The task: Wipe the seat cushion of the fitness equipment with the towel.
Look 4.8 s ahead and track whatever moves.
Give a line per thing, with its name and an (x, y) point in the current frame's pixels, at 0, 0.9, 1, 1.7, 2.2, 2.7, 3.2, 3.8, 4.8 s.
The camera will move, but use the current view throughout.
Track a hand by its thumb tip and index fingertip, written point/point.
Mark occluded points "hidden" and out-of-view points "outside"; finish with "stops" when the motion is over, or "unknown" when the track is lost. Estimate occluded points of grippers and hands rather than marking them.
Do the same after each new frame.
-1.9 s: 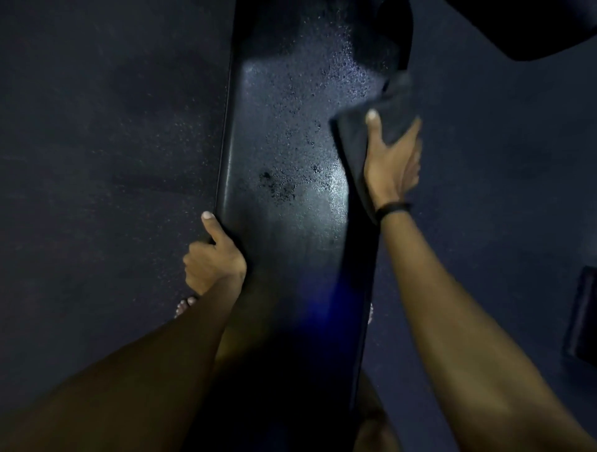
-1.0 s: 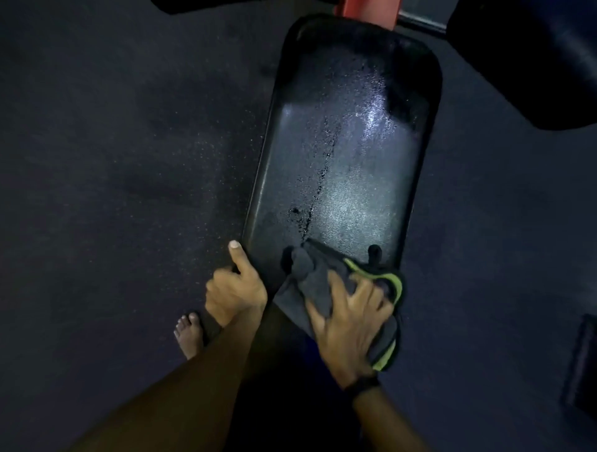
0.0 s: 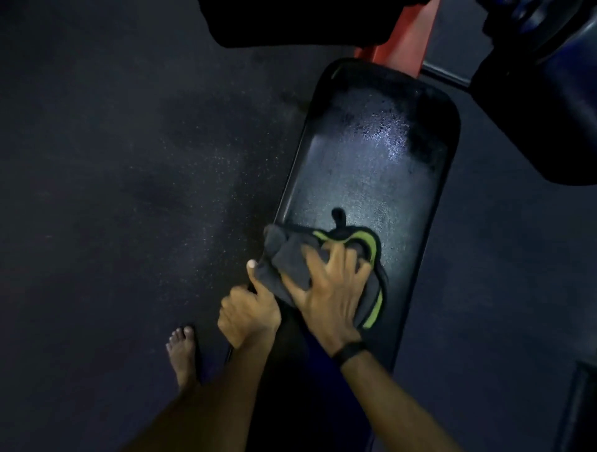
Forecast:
gray towel with green trim: (321, 270) (307, 209) (288, 252) (313, 141) (261, 303) (249, 428) (387, 329) (381, 353) (436, 166)
left hand: (250, 262)/(255, 292) (242, 269)/(249, 294) (240, 274)/(245, 294) (238, 268)/(248, 280) (129, 320)/(153, 302) (186, 310)/(211, 314) (247, 265)/(261, 282) (262, 256)/(254, 260) (294, 142)/(270, 176)
right hand: (287, 265)/(310, 248) (268, 201)/(290, 187) (243, 266)/(263, 250) (276, 159)/(294, 138) (213, 337)/(232, 316) outside/(220, 437) (383, 337)/(413, 316) (379, 356)/(406, 335) (441, 162)/(460, 169)

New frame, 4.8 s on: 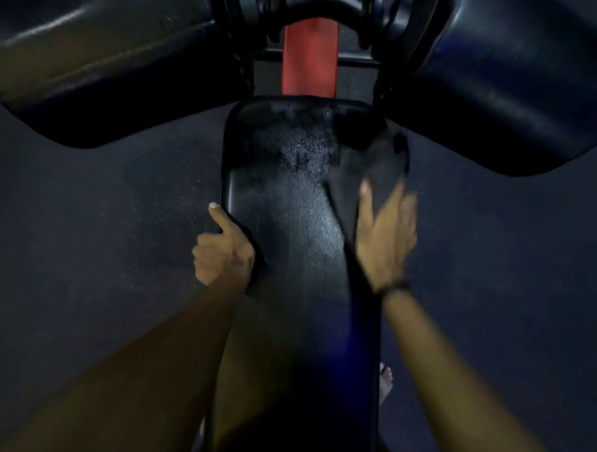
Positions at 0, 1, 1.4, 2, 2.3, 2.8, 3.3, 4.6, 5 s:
gray towel with green trim: (368, 186) (346, 174) (325, 178) (321, 206) (320, 264) (306, 177) (305, 128) (326, 185) (340, 140)
left hand: (212, 205)/(209, 236) (209, 202)/(226, 241) (209, 201)/(230, 241) (203, 219)/(218, 235) (210, 240)/(219, 250) (217, 231)/(226, 247) stops
right hand: (368, 185)/(398, 180) (328, 179)/(352, 155) (295, 170)/(314, 146) (284, 206)/(310, 193) (272, 253)/(302, 241) (265, 171)/(298, 156) (261, 107)/(293, 95) (291, 192)/(328, 164) (312, 139)/(344, 123)

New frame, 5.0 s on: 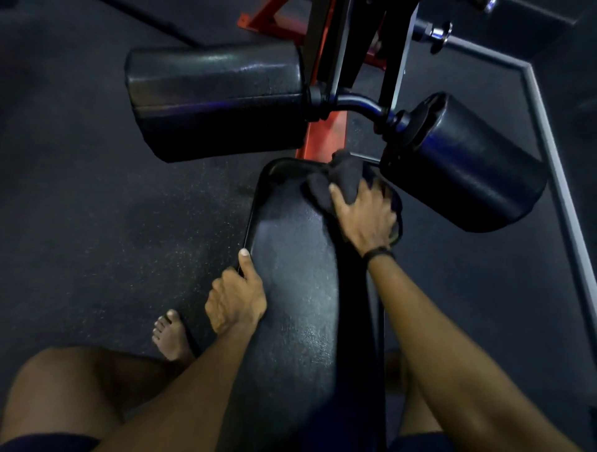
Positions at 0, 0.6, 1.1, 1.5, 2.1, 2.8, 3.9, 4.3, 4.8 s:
gray towel with green trim: (353, 194) (358, 188) (281, 179) (269, 286) (306, 260) (330, 325) (314, 210) (306, 260) (256, 78)
left hand: (245, 249)/(242, 276) (246, 251)/(246, 277) (244, 250)/(244, 273) (169, 270)/(169, 269) (233, 266)/(204, 256) (233, 265)/(214, 258) (250, 234)/(217, 227) (239, 227)/(204, 211) (120, 109)/(79, 92)
right hand: (334, 188)/(355, 184) (342, 154)/(357, 172) (238, 180)/(258, 159) (225, 318)/(232, 287) (276, 259)/(292, 239) (302, 323)/(321, 300) (287, 203)/(306, 196) (271, 247)/(287, 243) (223, 29)/(281, 46)

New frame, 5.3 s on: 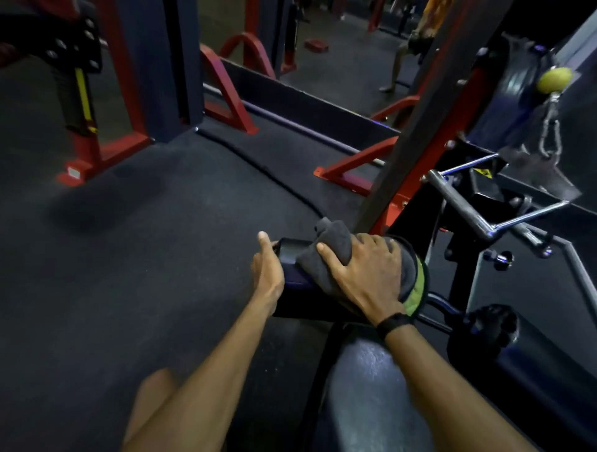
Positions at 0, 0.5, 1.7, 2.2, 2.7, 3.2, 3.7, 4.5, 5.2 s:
gray towel with green trim: (359, 268) (385, 270) (305, 253) (378, 277) (344, 272) (376, 279) (338, 281) (356, 256) (352, 260)
left hand: (262, 230)/(286, 244) (262, 235)/(289, 256) (255, 257)/(264, 270) (258, 253)/(280, 260) (267, 248)/(284, 257) (264, 255)/(279, 245) (269, 259)/(274, 261) (264, 259)/(277, 247) (280, 252)/(276, 243)
right hand: (323, 245)/(344, 253) (368, 252)/(380, 258) (269, 235)/(288, 234) (350, 259)/(362, 260) (307, 246)/(324, 255) (357, 248)/(371, 258) (303, 278)/(310, 265) (329, 230)/(347, 236) (328, 233)/(343, 240)

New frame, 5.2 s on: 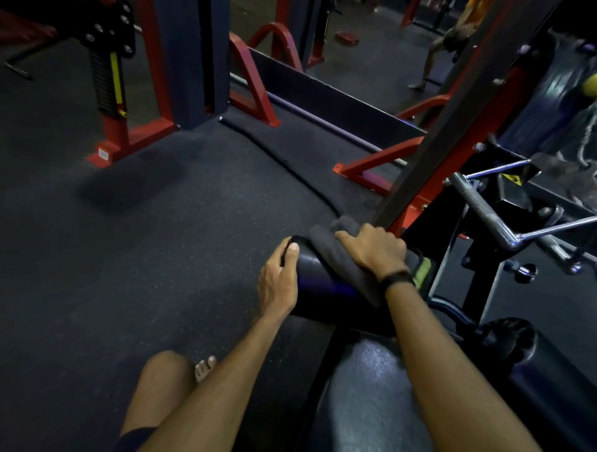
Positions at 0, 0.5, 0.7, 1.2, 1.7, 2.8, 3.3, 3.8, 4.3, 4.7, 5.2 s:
gray towel with green trim: (364, 259) (375, 277) (345, 253) (366, 260) (367, 296) (341, 248) (384, 303) (339, 247) (375, 259) (340, 285) (369, 256)
left hand: (292, 244)/(289, 236) (290, 250)/(288, 238) (289, 251)/(289, 240) (287, 255)/(289, 239) (283, 232)/(293, 234) (289, 250)/(289, 235) (298, 232)/(293, 227) (292, 251)/(290, 235) (282, 256)/(286, 241) (265, 262)/(277, 257) (289, 241)/(291, 233)
right hand: (341, 229)/(357, 238) (356, 249)/(367, 259) (326, 227)/(340, 234) (344, 232)/(358, 240) (337, 299)/(357, 272) (318, 223)/(323, 226) (358, 324)/(372, 282) (315, 221)/(324, 229) (355, 226)/(367, 233) (314, 303)/(323, 267) (350, 224)/(365, 231)

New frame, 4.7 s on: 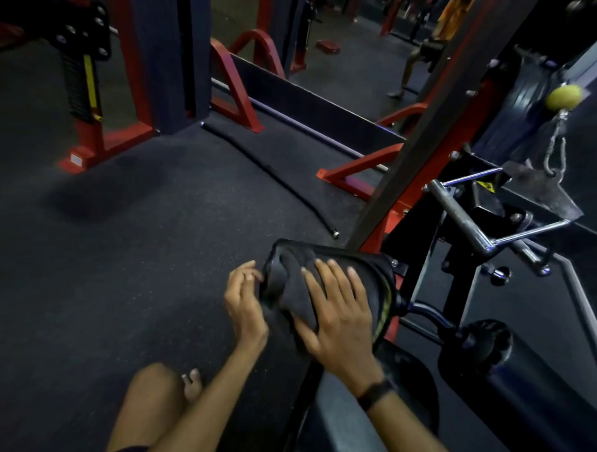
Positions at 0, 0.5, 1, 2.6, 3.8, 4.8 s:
gray towel with green trim: (325, 294) (352, 263) (350, 299) outside (580, 439) (541, 390)
left hand: (248, 271)/(260, 266) (272, 250)/(274, 241) (284, 235)/(295, 243) (535, 357)/(516, 344) (544, 389)/(499, 346) (514, 372)/(495, 327)
right hand: (299, 313)/(307, 275) (333, 232)/(348, 238) (330, 297)/(346, 269) outside (586, 402)/(579, 401) (538, 352)/(531, 353)

